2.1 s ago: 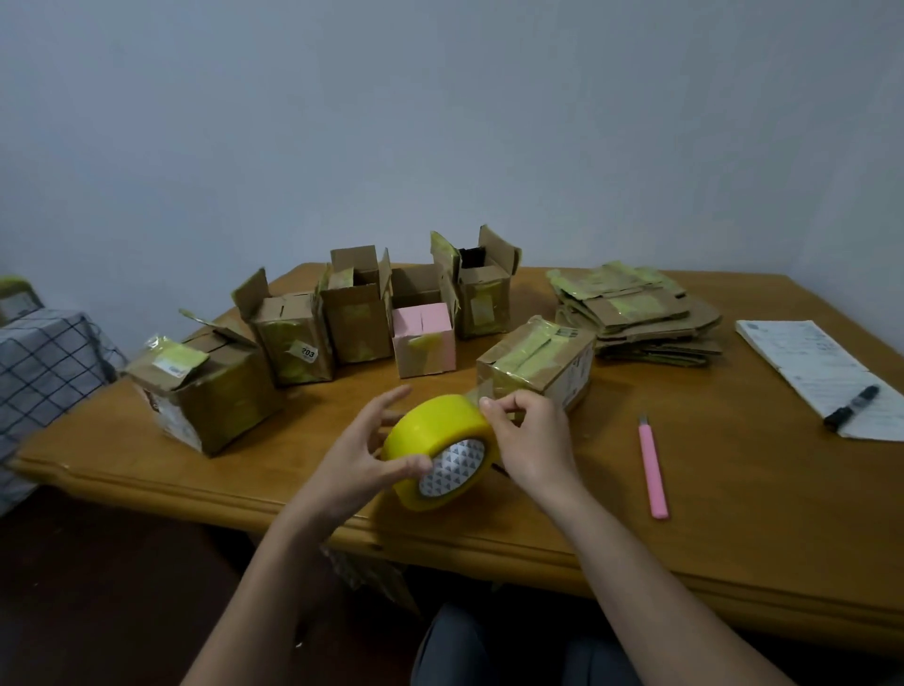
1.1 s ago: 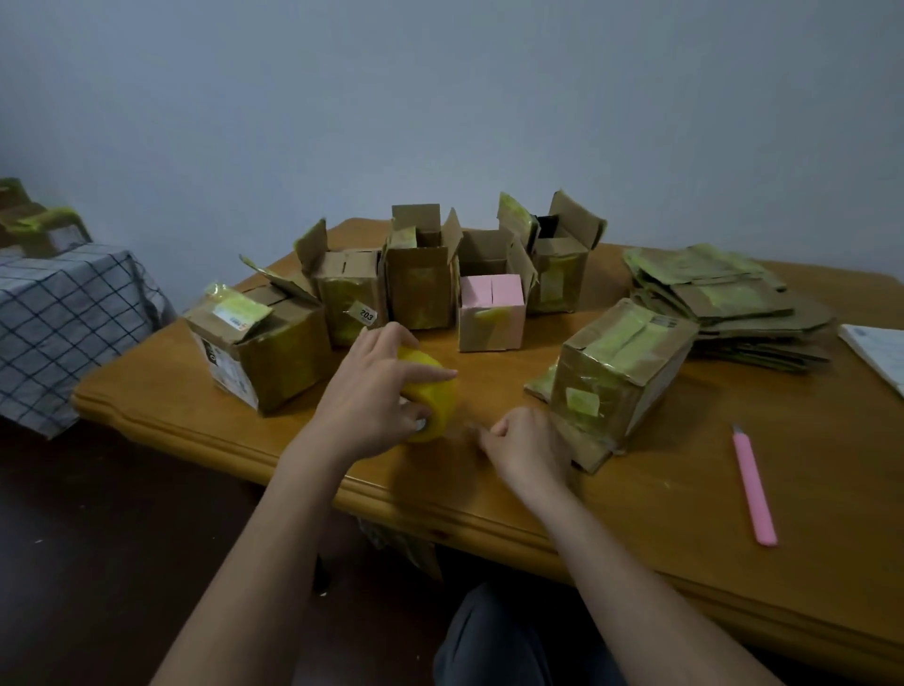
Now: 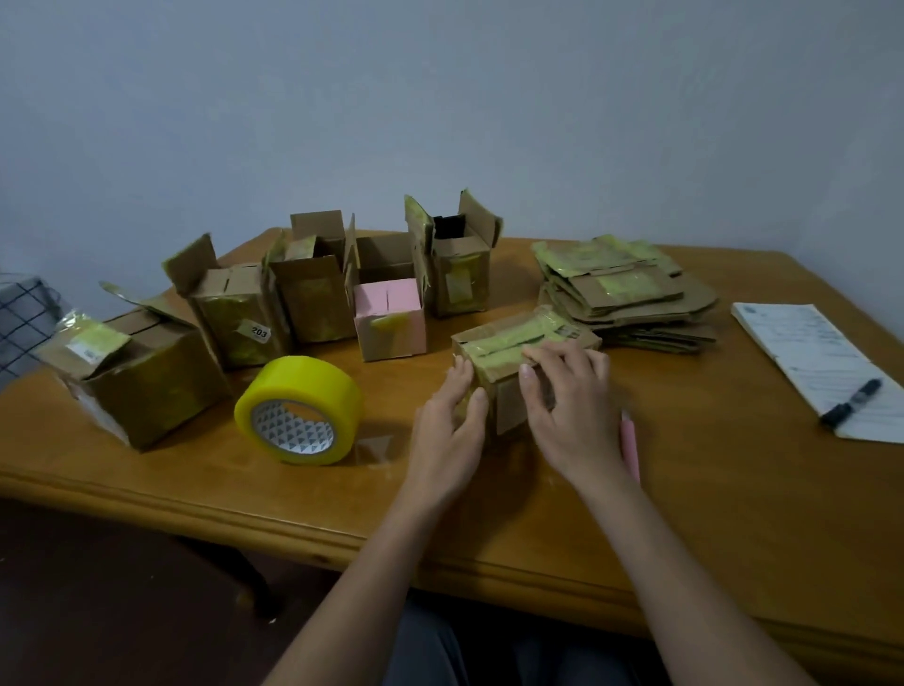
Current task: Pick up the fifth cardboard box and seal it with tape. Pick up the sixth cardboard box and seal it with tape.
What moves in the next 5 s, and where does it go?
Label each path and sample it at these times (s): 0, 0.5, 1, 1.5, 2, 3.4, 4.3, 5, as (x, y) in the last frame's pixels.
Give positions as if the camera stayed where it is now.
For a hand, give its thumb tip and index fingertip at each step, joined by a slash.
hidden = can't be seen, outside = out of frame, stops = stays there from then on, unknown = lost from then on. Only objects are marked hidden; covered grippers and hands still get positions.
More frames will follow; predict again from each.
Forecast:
small taped cardboard box: (520, 368) (530, 367) (533, 363) (542, 365) (539, 370) (515, 299) (493, 301) (480, 271)
left hand: (481, 385)/(463, 350) (493, 332)/(478, 338) (494, 335)/(493, 363) (498, 344)/(506, 349) (486, 382)/(476, 356) (487, 341)/(452, 308) (454, 348)/(456, 319) (456, 337)/(447, 324)
right hand: (528, 363)/(523, 351) (584, 346)/(579, 313) (549, 332)/(560, 354) (560, 340)/(564, 344) (575, 354)/(567, 354) (579, 367)/(570, 328) (509, 330)/(506, 311) (570, 290)/(599, 264)

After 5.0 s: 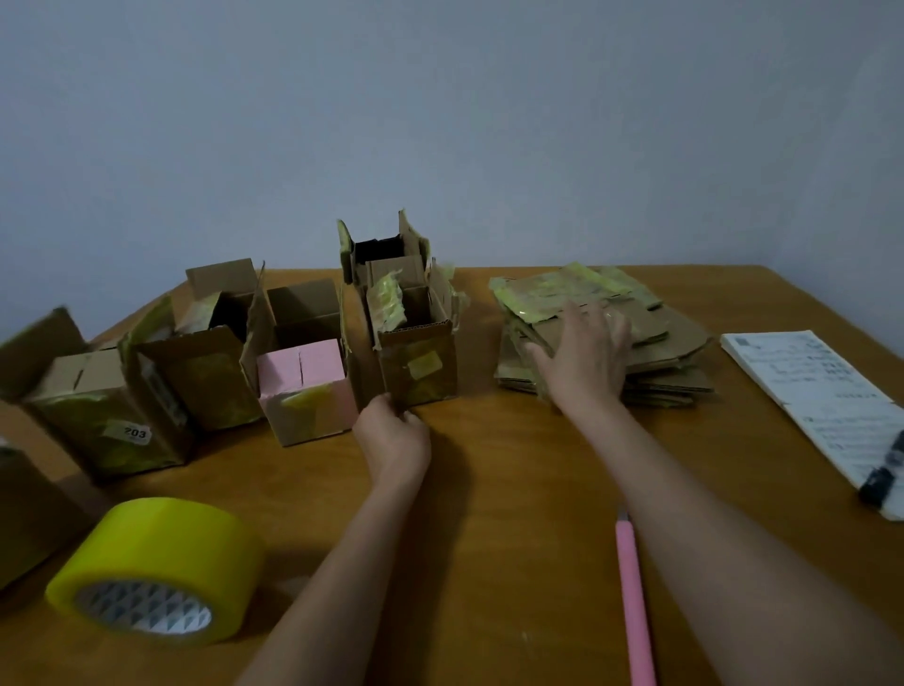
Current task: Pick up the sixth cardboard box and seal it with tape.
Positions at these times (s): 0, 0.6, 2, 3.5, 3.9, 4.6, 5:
cardboard box with white 010 label: (576, 304) (624, 261) (443, 528) (458, 542) (464, 561) (472, 570) (473, 553)
left hand: (398, 411)/(388, 393) (447, 422)/(443, 395) (306, 556)/(314, 547) (351, 507)/(378, 464) (384, 507)/(324, 436) (387, 541)/(390, 495) (387, 516)/(398, 473)
right hand: (535, 341)/(566, 306) (708, 295)/(684, 317) (579, 405)/(580, 430) (558, 486)/(571, 461) (564, 518)/(552, 503) (537, 465)/(520, 410) (523, 477)/(523, 438)

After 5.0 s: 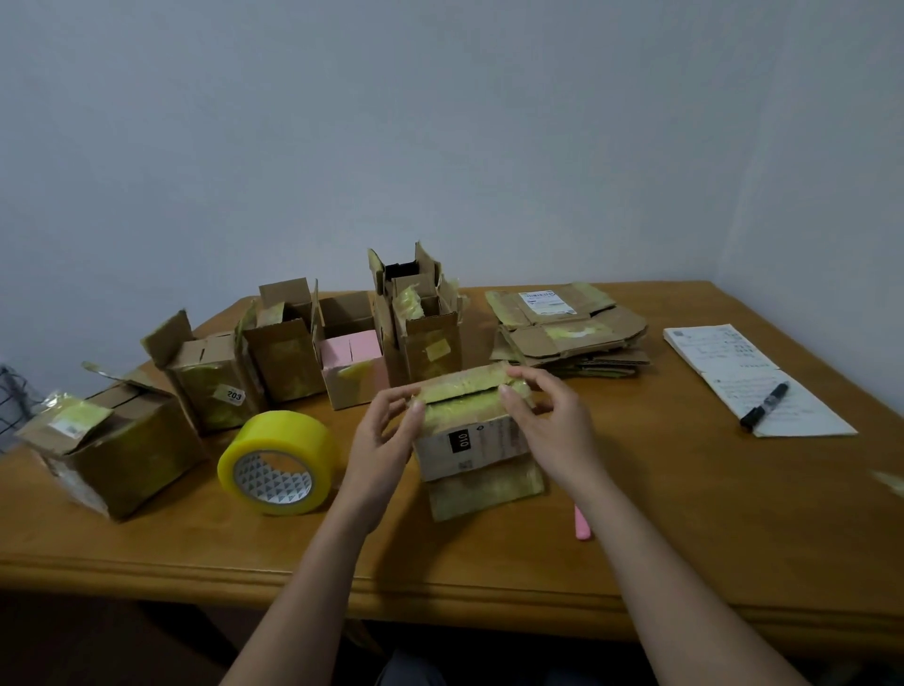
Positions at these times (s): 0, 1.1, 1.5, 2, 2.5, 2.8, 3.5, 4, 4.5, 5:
yellow tape roll: (278, 461) (278, 461) (278, 461) (278, 461) (284, 460) (283, 461) (266, 458) (258, 406) (401, 332) (460, 357)
cardboard box with white 010 label: (473, 434) (465, 465) (466, 467) (469, 462) (479, 447) stops
left hand: (424, 404)/(428, 387) (423, 449)/(427, 416) (424, 449)/(422, 420) (367, 441)/(363, 414) (266, 485)/(232, 471) (256, 476)/(261, 477) (242, 475)/(248, 474) (243, 424)/(250, 417) (374, 356)/(381, 341) (433, 371)/(431, 341)
right hand: (502, 387)/(503, 371) (508, 418)/(501, 398) (510, 423)/(500, 401) (501, 408)/(494, 374) (357, 509)/(340, 487) (358, 486)/(354, 474) (346, 476)/(338, 481) (350, 411)/(340, 402) (490, 357)/(495, 342) (523, 381)/(527, 364)

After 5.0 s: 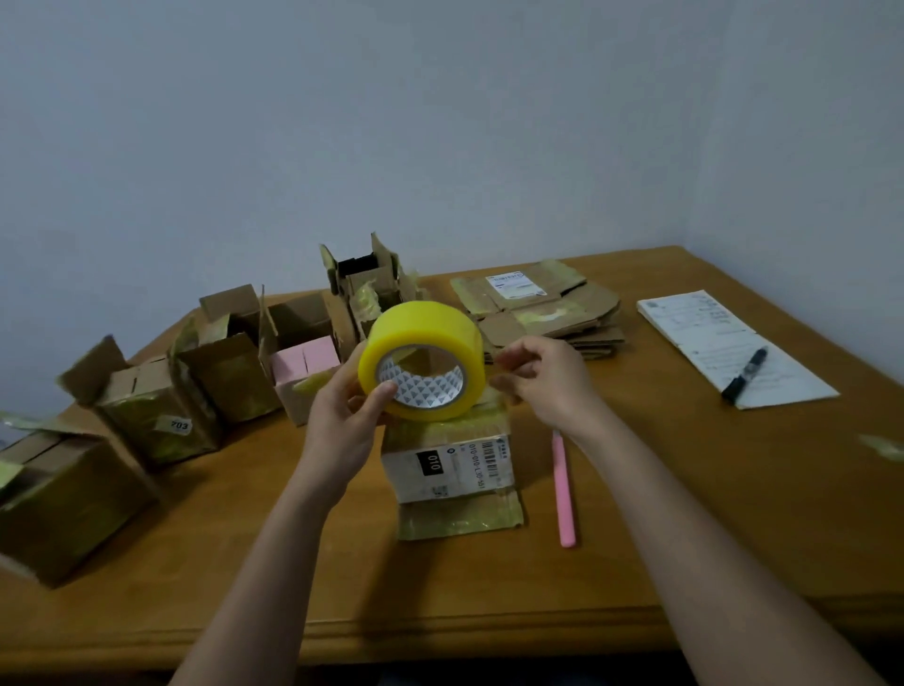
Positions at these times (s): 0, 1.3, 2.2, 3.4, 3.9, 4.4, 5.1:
yellow tape roll: (421, 361) (426, 371) (323, 425) (325, 496) (320, 515) (308, 528) (318, 524)
cardboard box with white 010 label: (449, 457) (449, 457) (435, 458) (434, 436) (439, 431) (439, 428) (444, 425)
left hand: (389, 381)/(386, 346) (395, 391)/(385, 352) (291, 443)/(269, 390) (329, 428)/(323, 436) (347, 438)/(333, 439) (355, 446)/(343, 456) (367, 440)/(351, 447)
right hand: (492, 380)/(494, 361) (488, 399)/(489, 382) (439, 461)/(444, 388) (388, 459)/(392, 412) (399, 451)/(397, 405) (401, 445)/(398, 405) (386, 434)/(404, 418)

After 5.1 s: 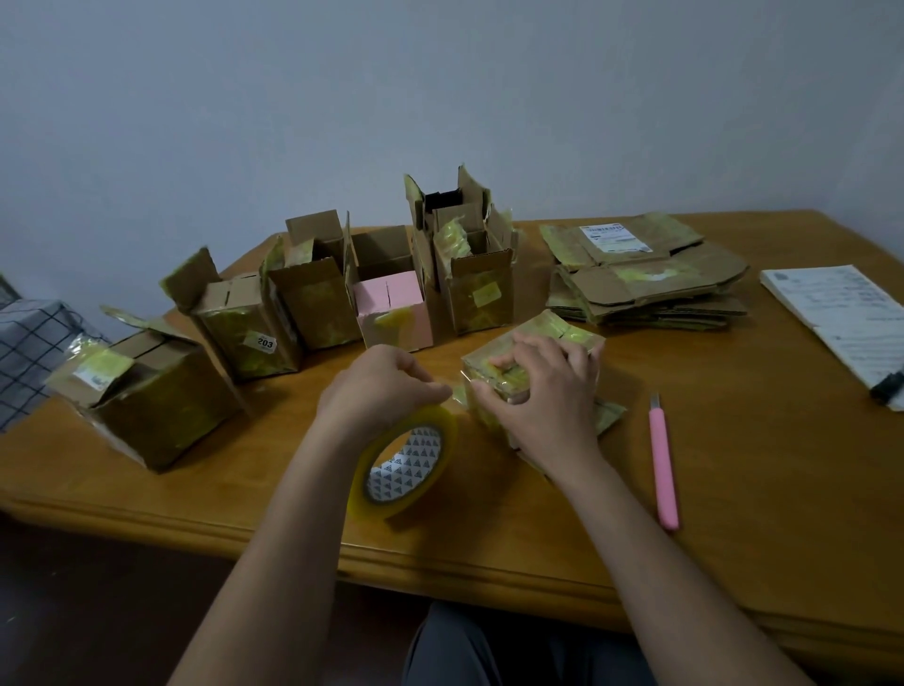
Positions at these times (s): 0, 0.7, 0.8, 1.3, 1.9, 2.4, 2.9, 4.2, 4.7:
yellow tape roll: (400, 460) (401, 464) (401, 464) (394, 463) (390, 467) (387, 466) (389, 469) (394, 472) (379, 456)
pink utility knife: (662, 463) (662, 463) (685, 475) (731, 402) (550, 391) (529, 369) (505, 369) (617, 487) (617, 487)
left hand: (454, 383)/(437, 388) (462, 391)/(438, 394) (463, 392)/(439, 395) (455, 393)/(431, 397) (443, 389)/(428, 394) (431, 386)/(421, 393) (427, 391)/(416, 396) (441, 418)/(427, 415) (352, 490)/(320, 384)
right hand: (476, 380)/(492, 366) (658, 440)/(614, 404) (645, 450)/(611, 416) (604, 384)/(599, 365) (495, 393)/(486, 392) (482, 372)/(472, 373) (472, 379)/(461, 386) (443, 425)/(442, 425) (425, 411)/(431, 439)

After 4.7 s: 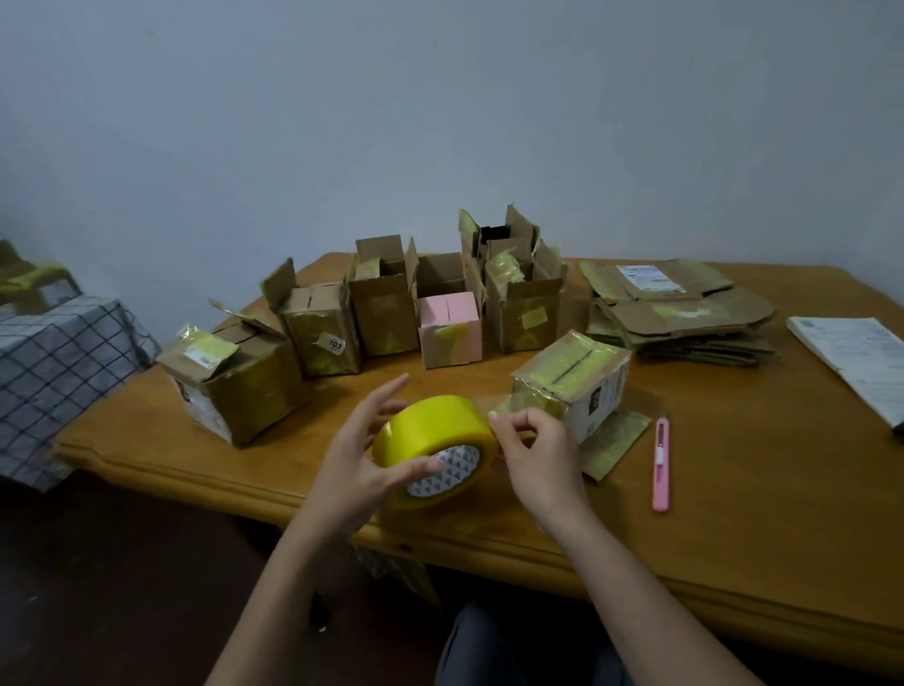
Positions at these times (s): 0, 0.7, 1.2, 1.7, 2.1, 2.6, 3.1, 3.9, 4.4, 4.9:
yellow tape roll: (435, 451) (383, 425) (396, 423) (402, 417) stops
cardboard box with white 010 label: (572, 389) (572, 389) (572, 389) (566, 388) (576, 397) (577, 394) (570, 390) (577, 399) (578, 403) (579, 410)
left hand: (445, 457)/(412, 373) (363, 428)/(382, 360) (413, 418)/(416, 362) (496, 404)/(527, 349) (535, 419)/(570, 398) (565, 410)/(570, 396) (548, 413)/(537, 352) (556, 380)/(538, 379) (538, 393)/(537, 385) (552, 390)/(532, 381)
right hand: (493, 407)/(494, 433) (455, 437)/(471, 464) (477, 456)/(498, 448) (566, 428)/(552, 373) (599, 398)/(586, 395) (578, 412)/(585, 400) (590, 416)/(590, 370) (604, 383)/(633, 369) (646, 385)/(639, 385) (639, 383)/(638, 383)

